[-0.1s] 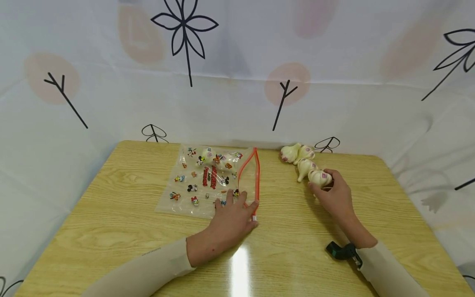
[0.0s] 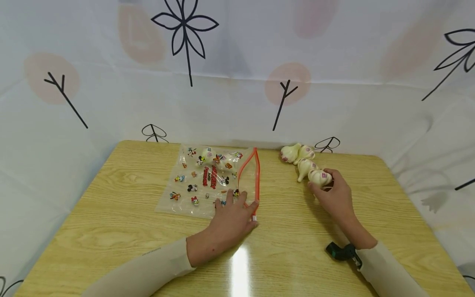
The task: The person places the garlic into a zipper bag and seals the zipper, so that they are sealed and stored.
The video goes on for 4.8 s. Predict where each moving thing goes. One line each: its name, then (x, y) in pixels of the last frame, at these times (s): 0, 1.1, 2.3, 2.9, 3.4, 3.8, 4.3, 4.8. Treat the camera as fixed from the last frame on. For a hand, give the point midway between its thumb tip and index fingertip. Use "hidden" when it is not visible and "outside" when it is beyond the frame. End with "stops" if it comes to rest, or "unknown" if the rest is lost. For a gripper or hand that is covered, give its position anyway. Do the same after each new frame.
white garlic bulb: (320, 178) (283, 179) (260, 176) (251, 172) (244, 169) (239, 166) (232, 161) (232, 162)
right hand: (324, 177) (291, 180) (268, 175) (259, 171) (255, 170) (251, 171) (248, 170) (253, 171)

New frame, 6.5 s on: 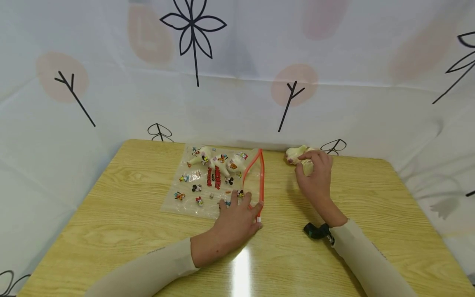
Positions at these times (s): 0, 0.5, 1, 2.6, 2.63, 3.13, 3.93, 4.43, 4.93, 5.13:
white garlic bulb: (308, 167) (308, 166) (307, 167) (307, 167) (307, 167) (300, 167) (280, 172) (272, 176) (268, 177) (264, 177)
right hand: (307, 161) (312, 162) (313, 164) (310, 166) (310, 166) (303, 165) (286, 170) (278, 176) (275, 176) (271, 177)

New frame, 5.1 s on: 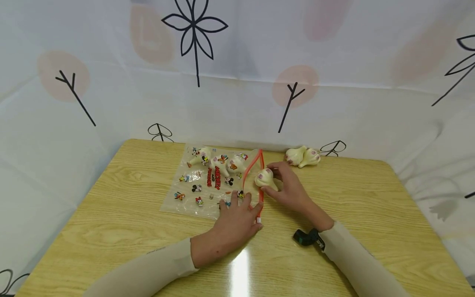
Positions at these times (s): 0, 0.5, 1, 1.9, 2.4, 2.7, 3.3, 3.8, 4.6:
white garlic bulb: (264, 177) (257, 176) (252, 173) (240, 170) (236, 168) (232, 167) stops
right hand: (271, 178) (266, 177) (260, 174) (251, 173) (247, 171) (247, 170) (246, 172) (257, 175) (296, 172)

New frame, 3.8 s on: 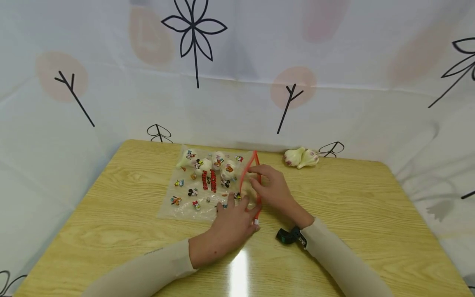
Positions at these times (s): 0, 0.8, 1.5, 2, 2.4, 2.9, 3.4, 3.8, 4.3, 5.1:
white garlic bulb: (310, 158) (310, 158) (310, 158) (309, 156) (310, 156) (310, 158) (316, 160) (310, 168) (299, 173) (280, 182)
right hand: (256, 176) (294, 173) (318, 166) (320, 159) (318, 156) (319, 158) (325, 161) (320, 168) (307, 173) (289, 181)

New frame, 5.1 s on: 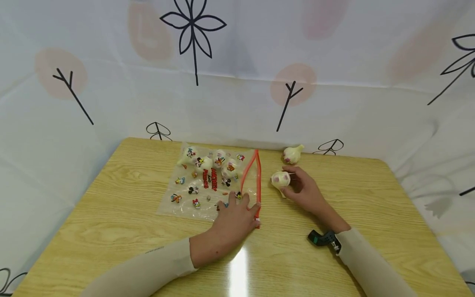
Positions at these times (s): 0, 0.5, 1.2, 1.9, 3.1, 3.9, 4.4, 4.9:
white garlic bulb: (281, 180) (268, 180) (254, 177) (248, 177) (236, 169) stops
right hand: (290, 179) (277, 180) (262, 177) (254, 176) (252, 172) (278, 165) (297, 160) (301, 155)

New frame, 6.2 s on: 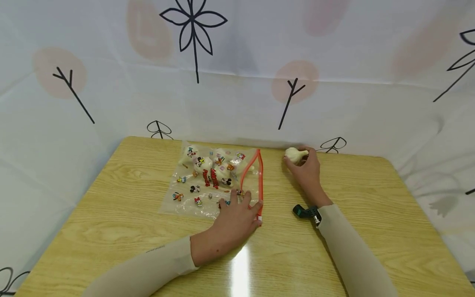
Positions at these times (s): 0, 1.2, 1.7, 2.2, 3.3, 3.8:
white garlic bulb: (295, 155) (276, 171) (267, 176) (259, 175) (252, 178) (250, 178)
right hand: (300, 154) (279, 170) (271, 176) (268, 175) (266, 180) (264, 180)

